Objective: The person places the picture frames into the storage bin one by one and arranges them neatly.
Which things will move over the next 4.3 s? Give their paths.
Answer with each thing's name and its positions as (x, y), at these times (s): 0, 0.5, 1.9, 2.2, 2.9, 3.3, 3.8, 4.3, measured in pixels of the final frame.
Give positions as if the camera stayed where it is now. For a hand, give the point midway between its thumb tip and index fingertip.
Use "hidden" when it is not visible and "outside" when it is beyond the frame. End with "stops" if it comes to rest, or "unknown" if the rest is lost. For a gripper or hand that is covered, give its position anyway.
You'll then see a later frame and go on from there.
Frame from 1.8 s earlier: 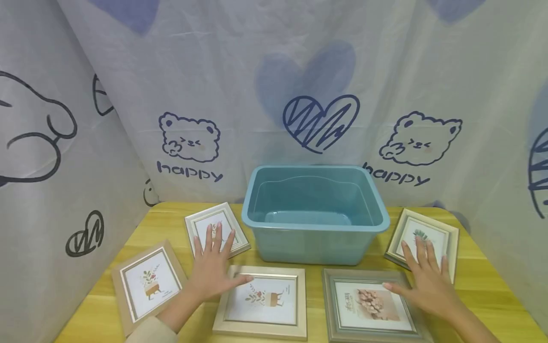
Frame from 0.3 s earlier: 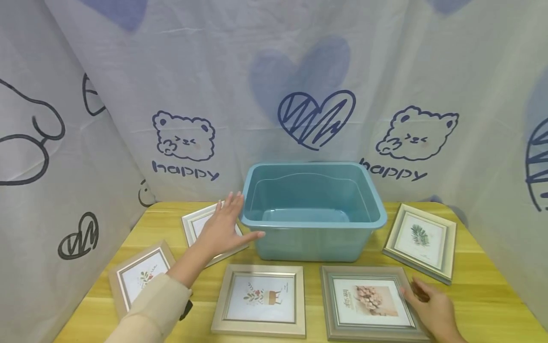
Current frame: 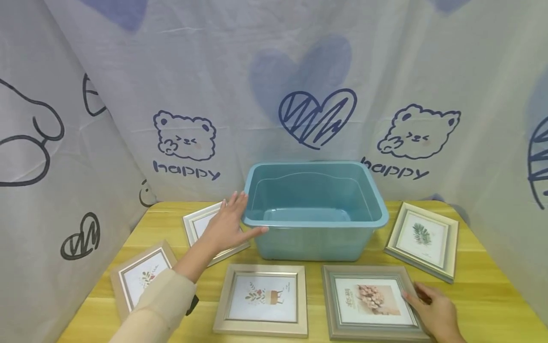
grey frame with pink flower picture: (372, 301) (373, 301) (378, 296) (384, 290) (398, 278) (420, 272) (444, 246) (451, 211)
right hand: (401, 281) (400, 288) (405, 271) (410, 259) (416, 238) (426, 228) (439, 199) (446, 163)

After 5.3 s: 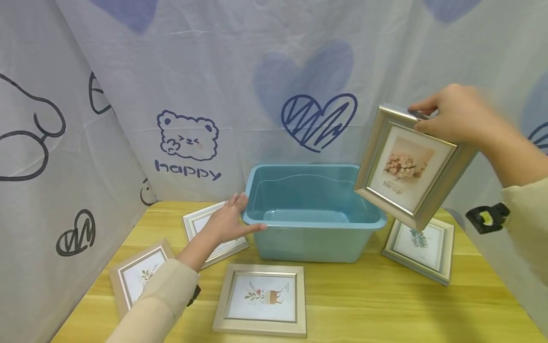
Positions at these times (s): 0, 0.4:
grey frame with pink flower picture: (410, 167) (374, 163)
right hand: (405, 120) (366, 120)

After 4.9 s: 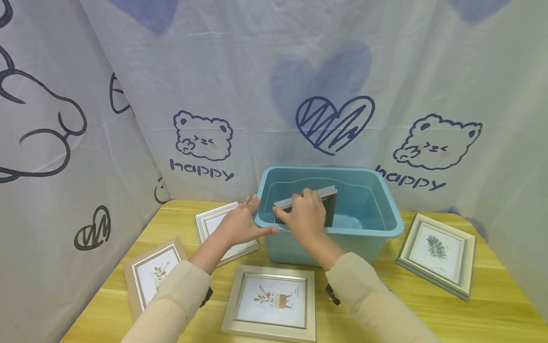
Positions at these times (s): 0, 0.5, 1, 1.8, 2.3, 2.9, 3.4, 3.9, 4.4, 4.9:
grey frame with pink flower picture: (307, 212) (303, 207) (290, 202) (276, 198) (271, 195) stops
right hand: (282, 206) (279, 204) (273, 208) (269, 203) (265, 199) (263, 200) (286, 188) (333, 182) (376, 194) (403, 206)

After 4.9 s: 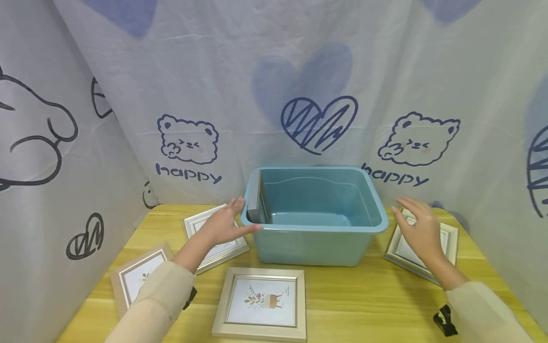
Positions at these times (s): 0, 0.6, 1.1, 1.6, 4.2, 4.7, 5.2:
gold frame with green leaf picture: (423, 245) (423, 245) (423, 245) (422, 244) hidden hidden (431, 225)
right hand: (387, 203) (418, 222) (442, 239) (442, 251) unknown

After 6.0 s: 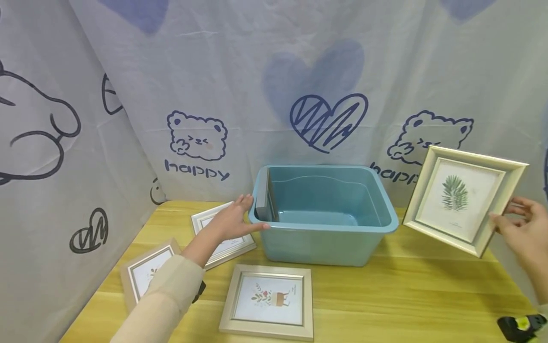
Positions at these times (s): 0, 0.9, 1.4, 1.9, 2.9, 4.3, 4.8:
gold frame with green leaf picture: (457, 198) (450, 152) (406, 149) (365, 158) (316, 192) (290, 208) (291, 208)
right hand: (487, 202) (481, 163) (435, 155) (390, 159) (342, 180) (311, 194) (309, 193)

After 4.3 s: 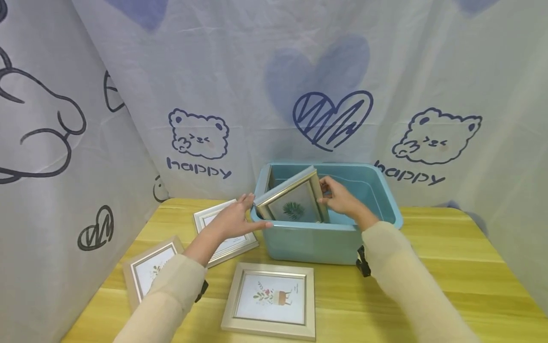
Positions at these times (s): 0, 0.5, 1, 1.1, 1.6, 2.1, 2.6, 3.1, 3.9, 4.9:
gold frame with green leaf picture: (293, 208) (294, 208) (294, 205) (294, 205) (298, 201) (295, 199) (299, 198) (295, 198) (277, 195) (274, 194)
right hand: (314, 194) (312, 193) (311, 180) (308, 181) (303, 175) (295, 174) (291, 183) (289, 194) (268, 189) (266, 189)

